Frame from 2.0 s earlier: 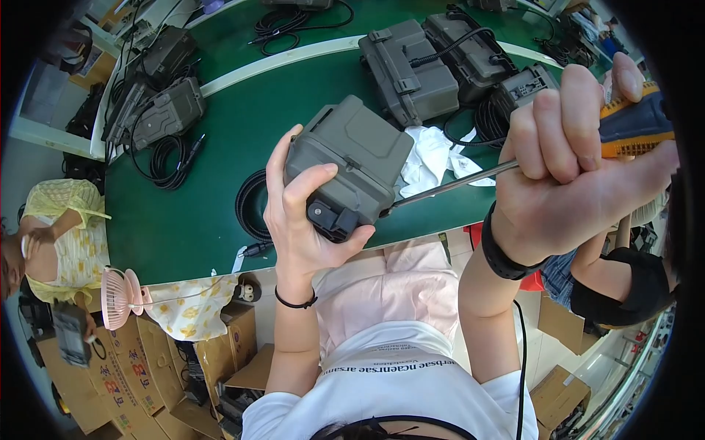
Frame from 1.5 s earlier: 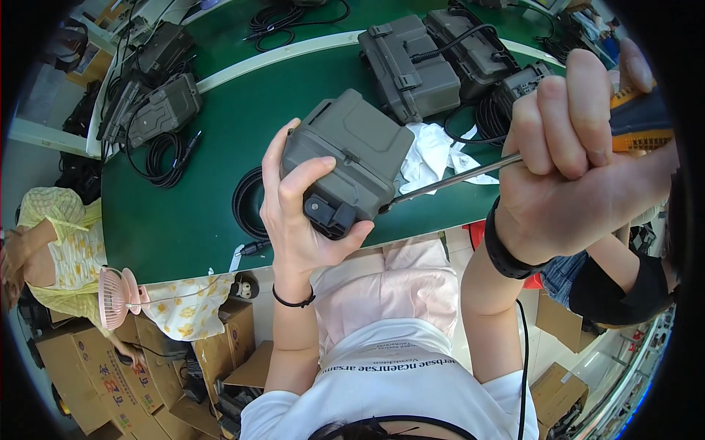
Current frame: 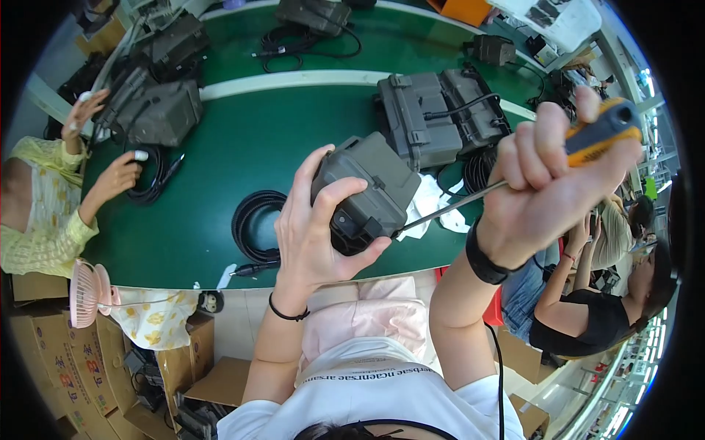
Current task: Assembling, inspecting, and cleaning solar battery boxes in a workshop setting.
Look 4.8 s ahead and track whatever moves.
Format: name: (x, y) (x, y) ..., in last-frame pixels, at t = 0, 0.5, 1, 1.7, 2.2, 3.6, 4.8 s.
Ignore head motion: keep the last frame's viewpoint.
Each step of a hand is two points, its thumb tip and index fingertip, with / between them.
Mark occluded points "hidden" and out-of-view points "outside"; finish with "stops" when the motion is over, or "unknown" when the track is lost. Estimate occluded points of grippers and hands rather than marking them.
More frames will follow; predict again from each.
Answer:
gray battery box with coiled cable: (365, 191) (367, 195) (339, 196) (294, 207) (329, 231) (322, 255) (325, 190)
yellow-handled screwdriver: (540, 165) (552, 249) (505, 246) (480, 234) (399, 222) (389, 248) (388, 185)
left hand: (383, 236)/(361, 182) (374, 215)/(348, 164) (320, 191)/(295, 142) (238, 145)/(265, 131) (298, 155)/(324, 156) (236, 298)/(184, 300) (295, 305)/(319, 296)
right hand: (639, 150)/(579, 100) (610, 282)/(602, 236) (558, 248)/(542, 228) (488, 200)/(484, 191) (371, 242)/(384, 175) (368, 243)/(382, 203) (362, 198)/(365, 151)

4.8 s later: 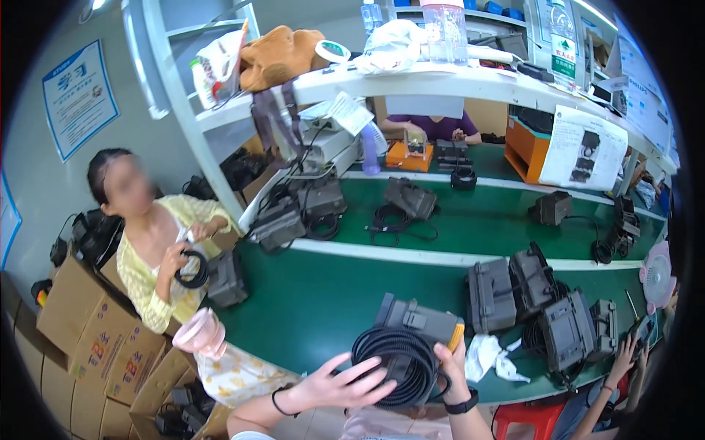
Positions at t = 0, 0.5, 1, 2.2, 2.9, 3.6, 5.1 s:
gray battery box with coiled cable: (416, 335) (405, 235) (368, 201) (358, 160) (298, 54) (362, 31) hidden
yellow-handled screwdriver: (455, 339) (455, 251) (421, 212) (424, 188) (424, 209) (434, 236) (447, 334)
left hand: (378, 394)/(396, 387) (349, 311)/(362, 331) (290, 243)/(304, 234) (309, 210)/(309, 139) (265, 88)/(216, 61) (353, 59)/(327, 23) (387, 306)/(384, 286)
right hand: (436, 344)/(447, 316) (433, 243)/(444, 239) (403, 195)/(391, 215) (400, 169)/(400, 184) (410, 187)/(405, 185) (419, 216)/(413, 218) (443, 360)/(447, 346)

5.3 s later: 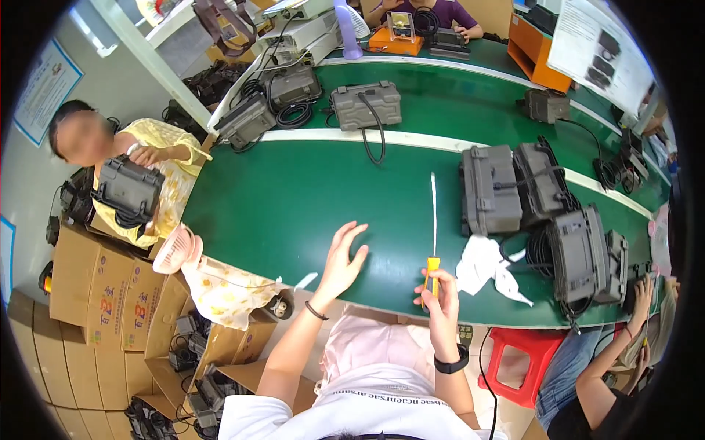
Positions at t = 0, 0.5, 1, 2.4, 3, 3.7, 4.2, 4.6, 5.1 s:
yellow-handled screwdriver: (433, 258) (452, 287) (472, 313) (460, 261) (427, 259) (423, 246) (435, 252) (510, 282) (569, 345)
gray battery box with black bracket and cable: (366, 106) (366, 106) (366, 106) (366, 106) (366, 106) (389, 121) (385, 134) (405, 133) (555, 166)
left hand: (363, 246)/(362, 224) (311, 303)/(312, 295) (272, 319)/(273, 338) outside (331, 125)/(310, 145) (379, 132)/(357, 102) (368, 156)/(333, 114) (382, 165)/(341, 110) (568, 204)/(541, 129)
right hand: (424, 291)/(431, 271) (441, 311)/(458, 290) (461, 328)/(460, 305) (451, 277)/(451, 259) (417, 273)/(426, 259) (413, 263)/(424, 250) (421, 265)/(431, 254) (485, 278)/(490, 278) (565, 342)/(565, 350)

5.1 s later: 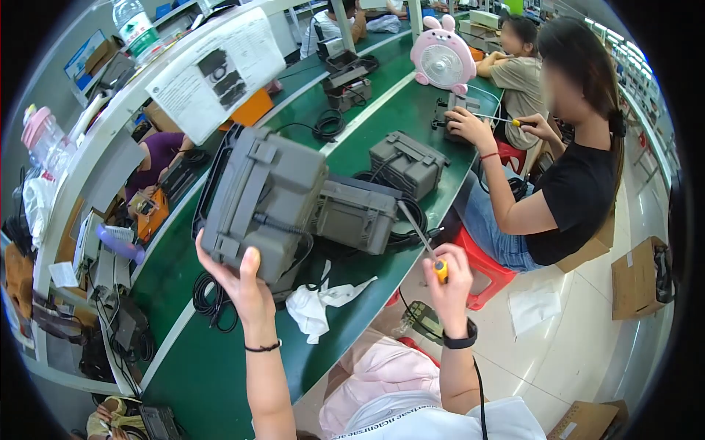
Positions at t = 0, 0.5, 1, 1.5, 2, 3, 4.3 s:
yellow-handled screwdriver: (434, 256) (460, 231) (349, 223) (335, 211) (320, 202) (329, 216) (328, 198)
gray battery box with black bracket and cable: (262, 203) (329, 165) (341, 165) (331, 165) (328, 163) (333, 163) (328, 167)
left hand: (251, 248)/(202, 227) (320, 205)/(258, 184) (332, 209)/(272, 182) (310, 194)/(264, 178) (299, 188)/(260, 179) (314, 194)/(266, 177) (314, 208)/(265, 186)
right hand: (426, 261)/(436, 262) (453, 235)/(459, 229) (346, 232)/(373, 223) (330, 222)/(354, 214) (319, 216)/(341, 209) (328, 232)/(353, 226) (329, 219)/(343, 217)

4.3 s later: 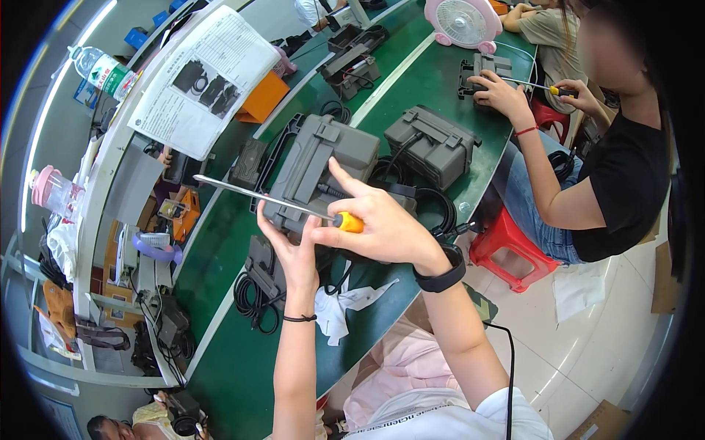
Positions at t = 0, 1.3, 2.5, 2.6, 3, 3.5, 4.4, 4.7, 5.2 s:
yellow-handled screwdriver: (319, 214) (309, 233) (313, 239) (313, 243) (358, 298) (363, 338) (300, 337) stops
gray battery box with black bracket and cable: (321, 174) (304, 171) (302, 171) (302, 174) (303, 173) (270, 179) (207, 336) (244, 348) (234, 315)
white cloth: (339, 307) (339, 307) (339, 307) (339, 307) (339, 307) (339, 307) (339, 307) (349, 295) (316, 364)
left hand: (316, 218)/(265, 197) (315, 208)/(251, 195) (311, 210)/(251, 197) (311, 211)/(252, 197) (310, 206)/(251, 194) (273, 212)/(222, 197) (218, 365)/(194, 368) (256, 372)/(242, 377) (248, 334)/(227, 345)
right hand: (318, 242)/(342, 231) (308, 248)/(332, 235) (314, 255)/(343, 244) (313, 257)/(342, 247) (361, 303)/(370, 296) (381, 345)/(374, 333) (343, 322)/(340, 311) (373, 280)/(373, 272) (333, 369)/(325, 365)

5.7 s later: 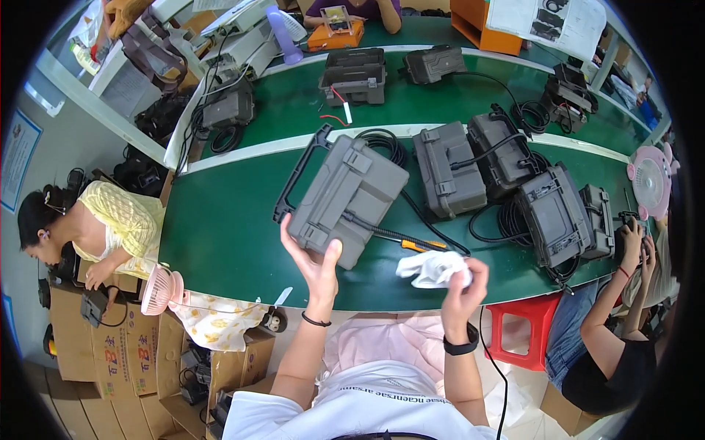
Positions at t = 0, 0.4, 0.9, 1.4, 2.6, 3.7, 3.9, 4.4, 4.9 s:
gray battery box with black bracket and cable: (346, 199) (356, 239) (350, 261) (352, 263) (347, 260) (341, 263) (336, 260) stops
white cloth: (433, 268) (388, 260) (366, 285) (376, 306) (353, 305) (366, 316) (371, 311) (337, 327) (329, 307)
left hand: (339, 239)/(284, 214) (347, 278)/(299, 240) (341, 298)/(299, 258) (343, 304)/(297, 265) (341, 296)/(293, 262) (320, 285)/(287, 246) (304, 277)/(268, 252) (333, 320)/(318, 316) (324, 291)/(320, 280)
right hand: (455, 269)/(460, 264) (388, 252)/(395, 237) (372, 277)/(371, 266) (374, 294)/(378, 286) (352, 296)/(352, 290) (376, 301)/(379, 290) (379, 301)/(389, 295) (364, 337)/(363, 319) (420, 262)/(419, 244)

